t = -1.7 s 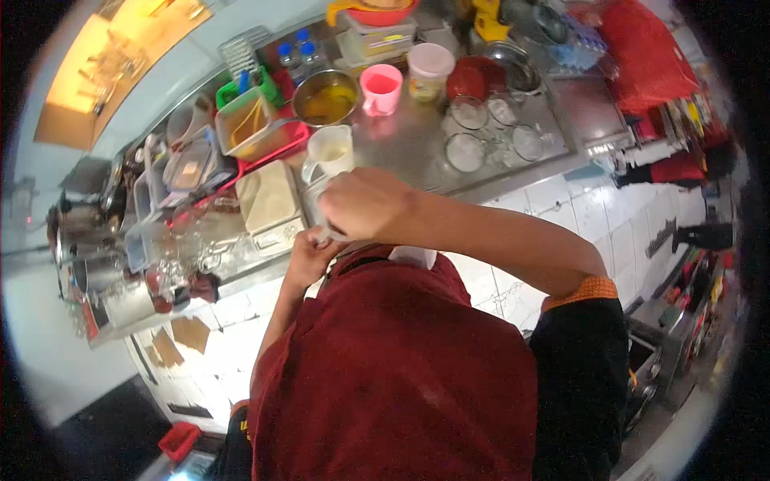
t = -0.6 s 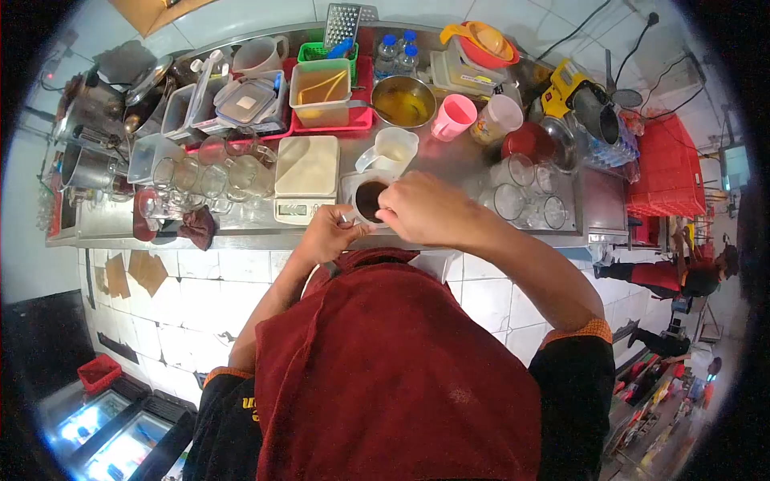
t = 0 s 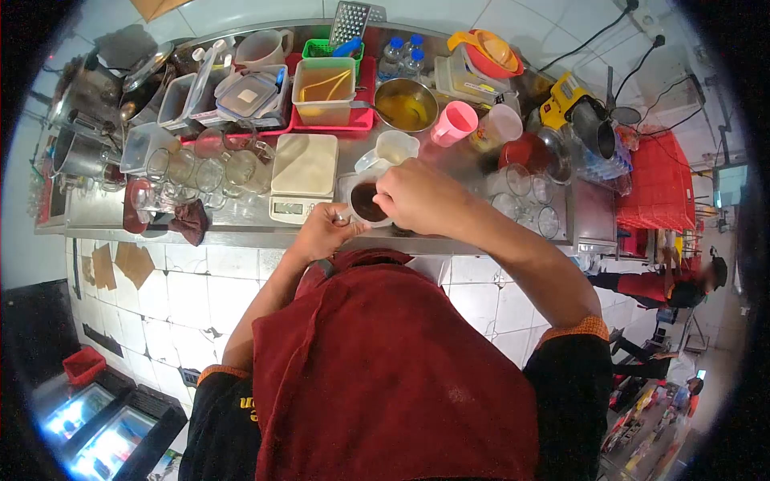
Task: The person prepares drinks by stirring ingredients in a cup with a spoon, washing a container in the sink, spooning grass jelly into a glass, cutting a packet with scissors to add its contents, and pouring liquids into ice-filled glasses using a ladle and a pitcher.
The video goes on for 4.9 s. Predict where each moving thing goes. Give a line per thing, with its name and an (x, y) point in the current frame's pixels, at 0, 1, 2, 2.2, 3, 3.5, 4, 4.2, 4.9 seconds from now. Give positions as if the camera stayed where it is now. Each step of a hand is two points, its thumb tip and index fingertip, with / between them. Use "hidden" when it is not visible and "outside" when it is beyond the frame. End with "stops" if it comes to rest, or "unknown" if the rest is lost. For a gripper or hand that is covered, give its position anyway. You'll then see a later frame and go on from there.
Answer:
translucent plastic measuring cup: (367, 201) (363, 192) (352, 179) (352, 180) (353, 182) (351, 188) (351, 189) (355, 192) (365, 194)
metal spoon: hidden (376, 193) (369, 169) hidden hidden hidden (359, 176) (362, 187) (390, 197)
left hand: (365, 226)/(363, 227) (350, 222)/(355, 214) (340, 208)/(343, 201) (342, 207)/(346, 199) (353, 213)/(350, 211) (350, 215)/(340, 221) (344, 217)/(338, 220) (350, 220)/(338, 226) (359, 222)/(354, 211)
right hand: (382, 195)/(399, 198) (395, 186)/(406, 190) (386, 178)/(397, 176) (381, 192)/(392, 189) (363, 180)/(382, 178) (369, 183)/(385, 181) (365, 170)/(377, 171) (376, 172)/(383, 172) (422, 198)/(434, 194)

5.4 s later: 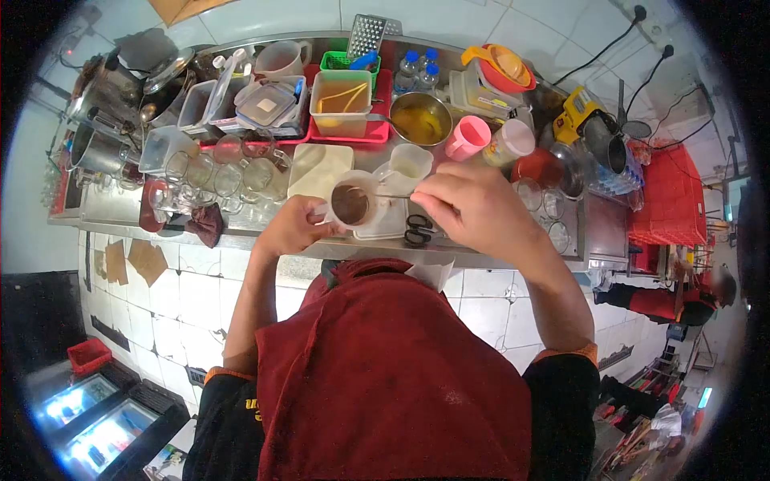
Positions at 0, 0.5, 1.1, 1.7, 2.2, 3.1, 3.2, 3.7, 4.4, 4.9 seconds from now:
translucent plastic measuring cup: (354, 201) (291, 204) (416, 207) (515, 214) (526, 214) (534, 218) (534, 219) (531, 221) stops
metal spoon: (390, 196) (342, 80) hidden hidden hidden hidden hidden hidden hidden hidden
left hand: (345, 228)/(342, 219) (287, 233)/(290, 220) (397, 230)/(394, 224) (505, 230)/(493, 206) (521, 230)/(510, 210) (529, 231)/(520, 209) (530, 231)/(523, 209) (525, 229)/(521, 209) (541, 238)/(539, 223) (531, 235)/(526, 216)
right hand: (423, 201)/(431, 196) (368, 65)/(375, 69) (491, 259)/(489, 251) (545, 286)/(542, 282) stops

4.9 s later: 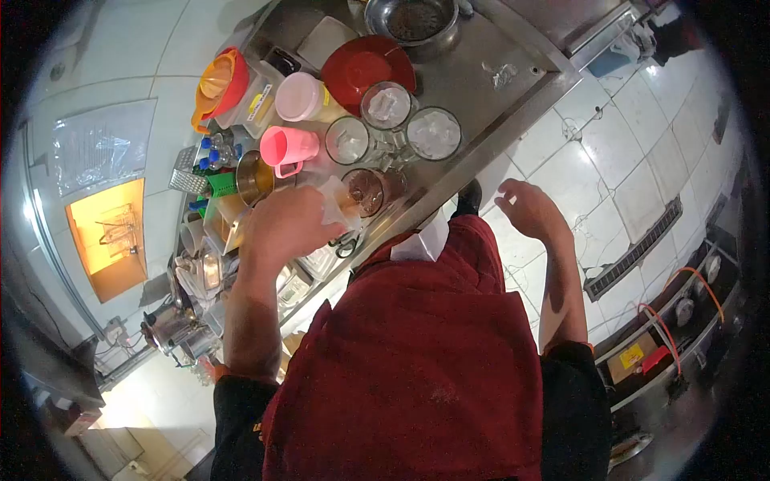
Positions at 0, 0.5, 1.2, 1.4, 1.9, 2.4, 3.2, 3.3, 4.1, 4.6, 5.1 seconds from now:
translucent plastic measuring cup: (339, 204) (323, 230) (278, 267) (262, 298) (240, 406) (246, 421) (208, 382) (208, 373) (209, 357) stops
left hand: (335, 229)/(309, 220) (326, 265)/(320, 251) (290, 296)/(284, 304) (276, 321)/(270, 323) (258, 417)/(256, 420) (258, 426)/(252, 423) (191, 393)/(188, 391) (180, 382)/(177, 382) (182, 373)/(179, 369) (211, 360)/(214, 355) (212, 355)/(219, 353)
right hand: (502, 199)/(506, 192) (472, 194)/(479, 184) (359, 267)/(358, 257) (310, 302)/(308, 280) (265, 413)/(254, 399) (253, 428)/(250, 421) (207, 380)/(212, 382) (207, 373)/(212, 375) (207, 358)/(210, 356) stops

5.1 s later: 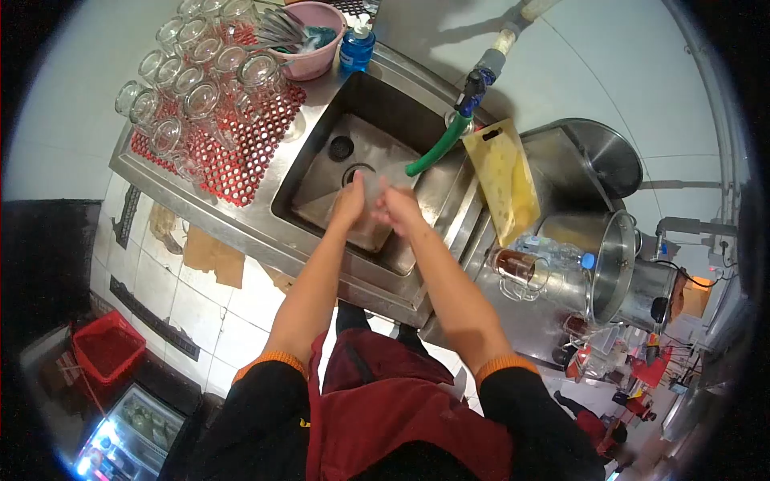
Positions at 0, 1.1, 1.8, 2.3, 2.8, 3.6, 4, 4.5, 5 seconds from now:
translucent plastic measuring cup: (379, 192) (385, 194) (379, 207) (387, 195) (402, 187) (425, 239) (500, 334) (559, 335) hidden
left hand: (357, 173)/(358, 191) (335, 169)/(357, 184) (358, 179)/(387, 189) (371, 163)/(387, 176) (331, 169)/(340, 161) (388, 196)/(406, 215) (433, 250)/(421, 248) (516, 370)/(506, 364) (474, 378)/(470, 375)
right hand: (384, 180)/(377, 193) (397, 195)/(391, 213) (373, 169)/(376, 165) (416, 191)/(406, 207) (414, 186)/(404, 193) (419, 205)/(417, 214) (494, 346)/(495, 345) (554, 347)/(551, 343) (543, 394)/(540, 392)

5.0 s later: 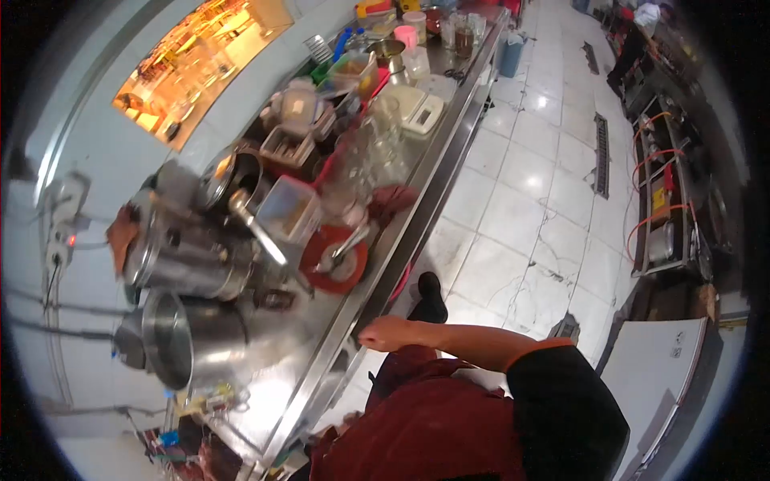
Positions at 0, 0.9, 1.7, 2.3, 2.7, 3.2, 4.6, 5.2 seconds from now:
glass mug with ice: (463, 40) (463, 40) (444, 40) (433, 36) stops
glass mug with ice: hidden (448, 22) (448, 22) (448, 22) (451, 21) (458, 16) (326, 161) (300, 168)
clear plastic container lid: (301, 106) (301, 106) (301, 106) (301, 106) (301, 106) (301, 106) (326, 70) (259, 99)
left hand: (350, 415)/(350, 414) (452, 168)/(453, 180) (477, 70)/(472, 81) (472, 21)/(461, 23) (460, 27)/(465, 34) (461, 25)/(461, 27) (331, 181)/(330, 188) (303, 189)/(304, 193)
right hand: (366, 345)/(372, 340) (484, 48)/(485, 39) (445, 42)/(450, 30) (475, 29)/(470, 25) (500, 27)/(498, 26) (480, 0)/(479, 1) (339, 57)/(350, 56) (254, 77)/(254, 73)

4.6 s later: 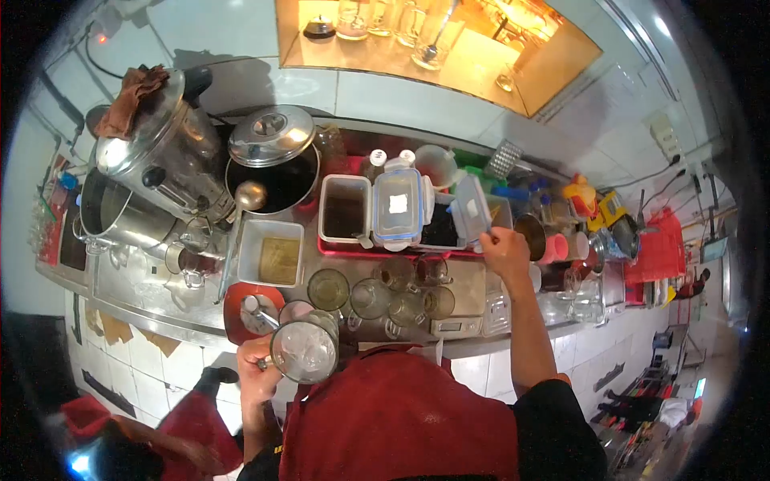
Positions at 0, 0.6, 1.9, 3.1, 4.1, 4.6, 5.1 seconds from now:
glass mug with ice: (304, 349) (285, 320) (291, 326) (406, 337) (452, 278) (462, 237) (473, 232)
clear plastic container lid: (472, 207) (400, 135) (378, 151) stops
clear container lid with blue seal: (398, 206) (398, 206) (430, 157) hidden hidden hidden hidden
blue-handled scoop: hidden hidden (453, 201) (463, 207) (463, 213) (486, 189) (539, 208)
left hand: (285, 365)/(279, 364) (266, 333)/(263, 335) (269, 331)/(261, 338) (381, 349)/(381, 351) (430, 303)/(426, 306) (450, 252)/(442, 272) (457, 228)/(445, 263)
right hand: (488, 233)/(495, 243) (420, 128)/(426, 125) (433, 165)/(442, 158) (475, 216)/(482, 212) (475, 199)/(478, 204) (510, 168)/(512, 176) (566, 206)/(569, 206)

